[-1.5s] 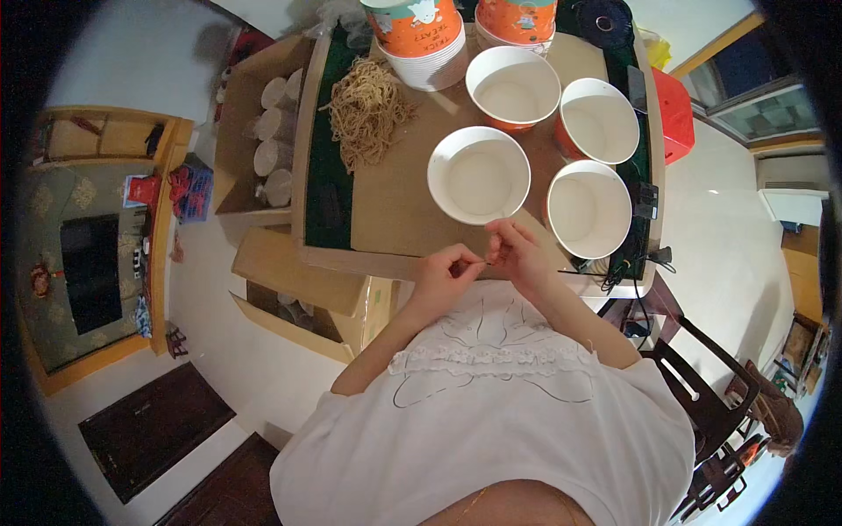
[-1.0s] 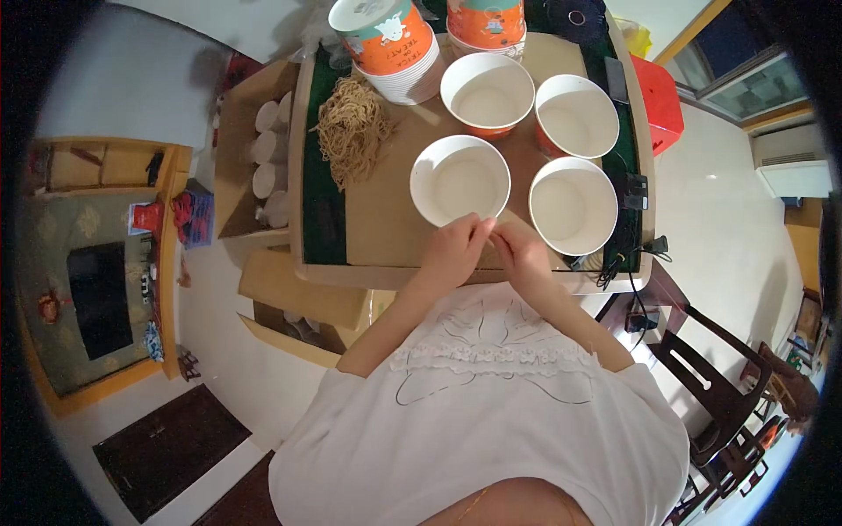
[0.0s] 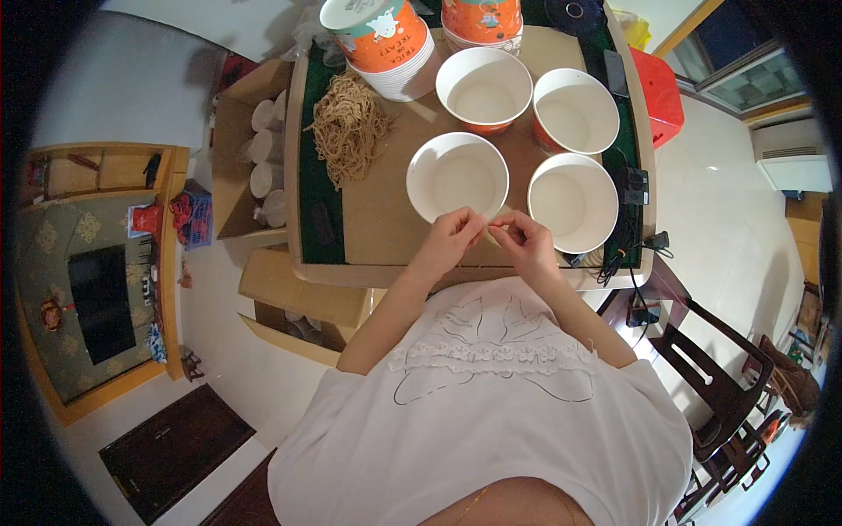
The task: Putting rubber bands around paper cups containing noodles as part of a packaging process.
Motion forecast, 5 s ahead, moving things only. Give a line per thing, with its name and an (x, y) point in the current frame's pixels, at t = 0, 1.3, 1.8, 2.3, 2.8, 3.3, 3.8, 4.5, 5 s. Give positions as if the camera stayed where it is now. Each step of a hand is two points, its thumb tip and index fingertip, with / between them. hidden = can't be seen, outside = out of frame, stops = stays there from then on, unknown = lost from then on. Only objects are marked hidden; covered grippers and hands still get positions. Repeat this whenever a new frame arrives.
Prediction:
orange and teal paper bucket: (457, 179) (433, 193) (431, 186) (428, 183) (430, 186) (430, 192) (451, 213) (442, 208) (449, 193)
piece of tan twine: (487, 226) (493, 239) (493, 244) (495, 243) (493, 233) (496, 232) (492, 222) (483, 207) (491, 205)
left hand: (483, 218)/(480, 236) (449, 217)/(451, 193) (458, 215)/(464, 185) (466, 207)/(473, 186) (469, 196)/(467, 197) (475, 203)/(476, 205) (482, 206)/(485, 205) (489, 217)/(478, 226) (492, 211)/(487, 209)
right hand: (495, 233)/(495, 229) (468, 200)/(473, 191) (474, 197)/(480, 192) (479, 197)/(483, 190) (481, 207)/(484, 206) (488, 204)/(488, 205) (467, 266)/(460, 258) (481, 189)/(484, 189) (494, 204)/(495, 201)

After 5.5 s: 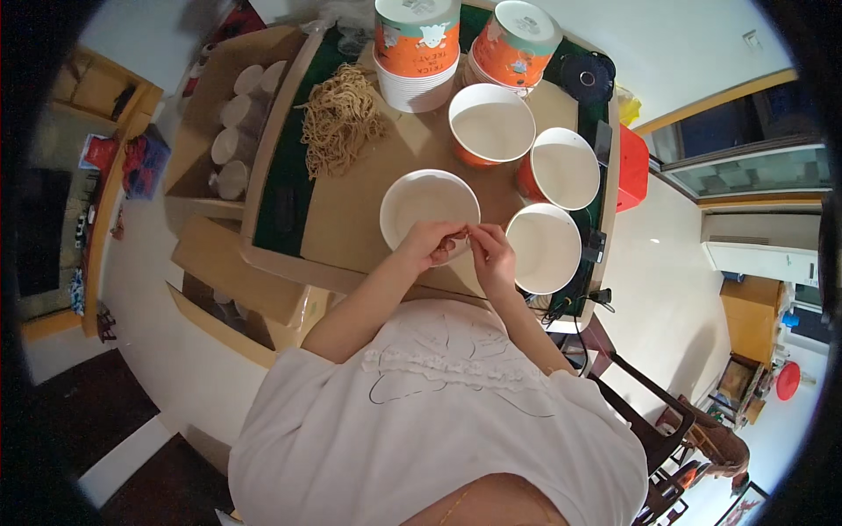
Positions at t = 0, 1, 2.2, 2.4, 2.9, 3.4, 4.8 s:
piece of tan twine: (466, 235) (460, 235) (456, 234) (456, 231) (446, 231) (457, 228) (389, 235)
left hand: (459, 225)/(463, 229) (456, 235)/(458, 229) (448, 226)/(448, 229) (449, 225)/(448, 229) (437, 217)/(434, 217) (448, 235)/(444, 230) (377, 228)/(382, 237)
right hand: (473, 238)/(471, 228) (465, 234)/(467, 233) (459, 239)/(462, 233) (456, 234)/(459, 230) (454, 237)/(456, 234) (468, 234)/(469, 227) (425, 168)/(417, 162)

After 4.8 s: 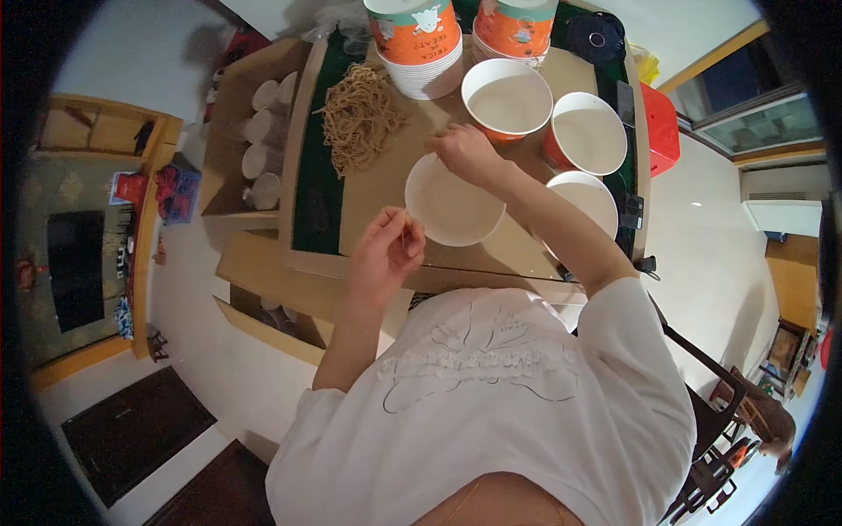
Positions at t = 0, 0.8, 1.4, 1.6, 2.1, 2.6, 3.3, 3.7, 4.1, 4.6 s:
piece of tan twine: (412, 220) (427, 228) (438, 231) (452, 233) (508, 208) (510, 192) (434, 205) stops
left hand: (399, 214)/(406, 223) (419, 233)/(430, 231) (453, 244)/(458, 243) (454, 246)/(457, 239) (498, 184)/(494, 180) (497, 208)/(490, 204) (481, 214)/(483, 233) (485, 222)/(484, 236) (485, 221)/(483, 239) (490, 224)/(483, 221)
right hand: (445, 151)/(435, 146) (468, 265)/(459, 262) (514, 207)/(504, 192) (518, 201)/(513, 172) (513, 180)/(502, 154) (513, 162)/(514, 160) (492, 227)/(493, 224) (495, 235)/(496, 232) (496, 233)/(496, 230) (505, 229)/(507, 228)

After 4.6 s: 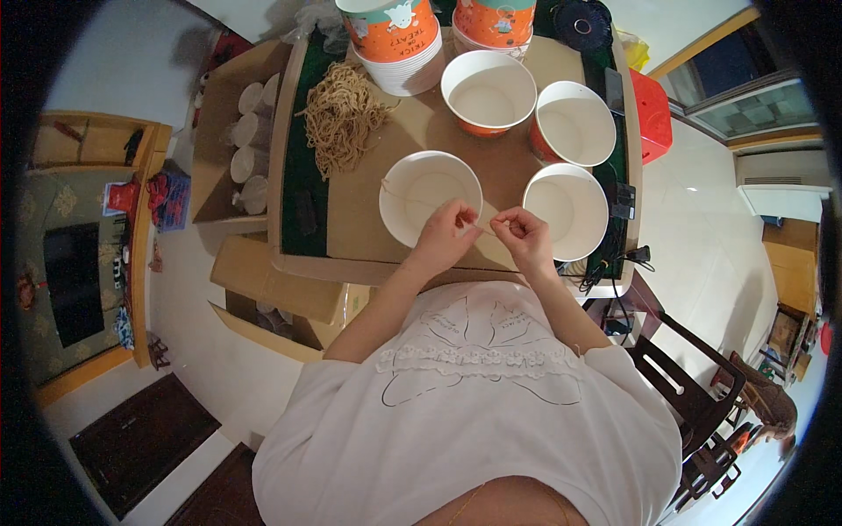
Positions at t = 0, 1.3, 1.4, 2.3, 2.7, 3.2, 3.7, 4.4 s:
piece of tan twine: (422, 203) (403, 207) (403, 198) (411, 217) (415, 212) (412, 207) (416, 208) (467, 210)
left hand: (478, 222)/(471, 219) (460, 206)/(469, 201) (463, 206)/(469, 201) (465, 207)/(462, 207) (458, 202)/(457, 205) (463, 214)/(464, 205) (473, 211)/(469, 209) (478, 223)/(475, 221)
right hand: (494, 226)/(496, 225) (473, 208)/(477, 202) (477, 210)/(480, 205) (488, 212)/(490, 207) (475, 206)/(476, 203) (477, 198)/(480, 195) (477, 204)/(479, 199) (478, 203)/(481, 202)

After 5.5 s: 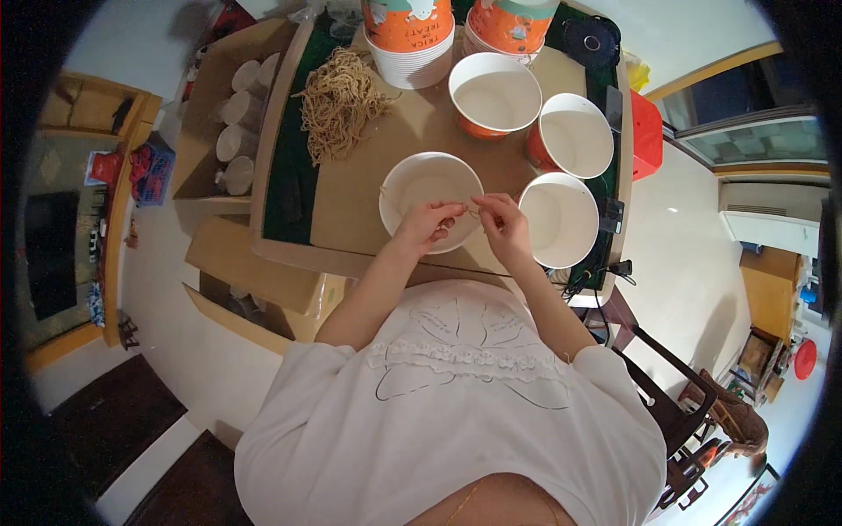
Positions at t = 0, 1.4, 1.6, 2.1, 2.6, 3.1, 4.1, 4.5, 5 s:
orange and teal paper bucket: (432, 201) (434, 203) (433, 204) (435, 203) (436, 203) (436, 203) (435, 203) (436, 204) (436, 222)

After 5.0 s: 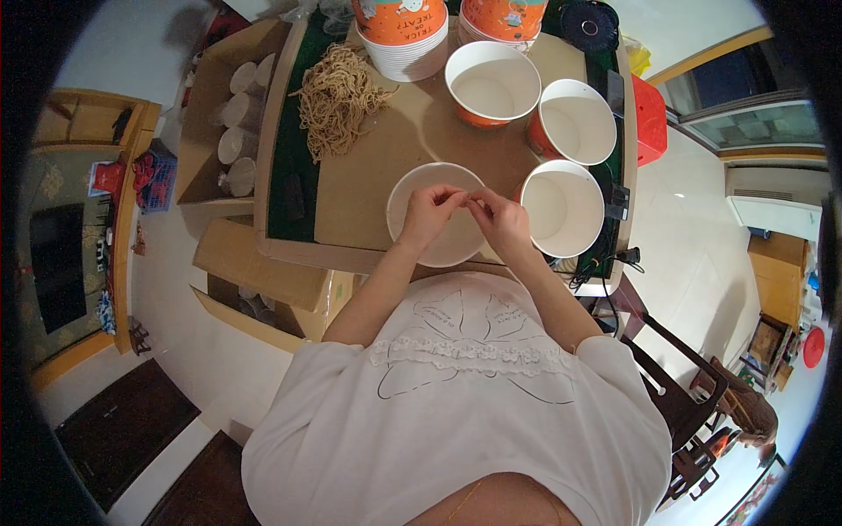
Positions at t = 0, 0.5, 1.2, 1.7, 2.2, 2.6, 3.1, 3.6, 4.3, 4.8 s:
orange and teal paper bucket: (438, 214) (436, 222) (438, 219) (416, 218) (420, 233) (416, 234) (445, 150) outside outside outside
piece of tan twine: (400, 217) (461, 197) (461, 208) (444, 214) (461, 186) (488, 114) (523, 22) outside hidden hidden
orange and teal paper bucket: (493, 83) (493, 83) (493, 83) (493, 83) (493, 83) (493, 83) (493, 83) (493, 83) (488, 89) (472, 134)
left hand: (462, 195)/(465, 196) (457, 191)/(454, 193) (451, 210)/(445, 211) (436, 220)/(432, 220) (380, 207)/(376, 200) (378, 190)/(380, 205) (392, 144)/(409, 153) outside (467, 136)/(475, 117) (410, 176)/(409, 163)
right hand: (470, 206)/(473, 199) (469, 204)/(475, 203) (479, 206)/(481, 200) (467, 218)/(464, 202) (464, 191)/(464, 178) (452, 177)/(454, 192) (502, 138)/(492, 131) outside (588, 30)/(582, 16) (491, 179)/(476, 175)

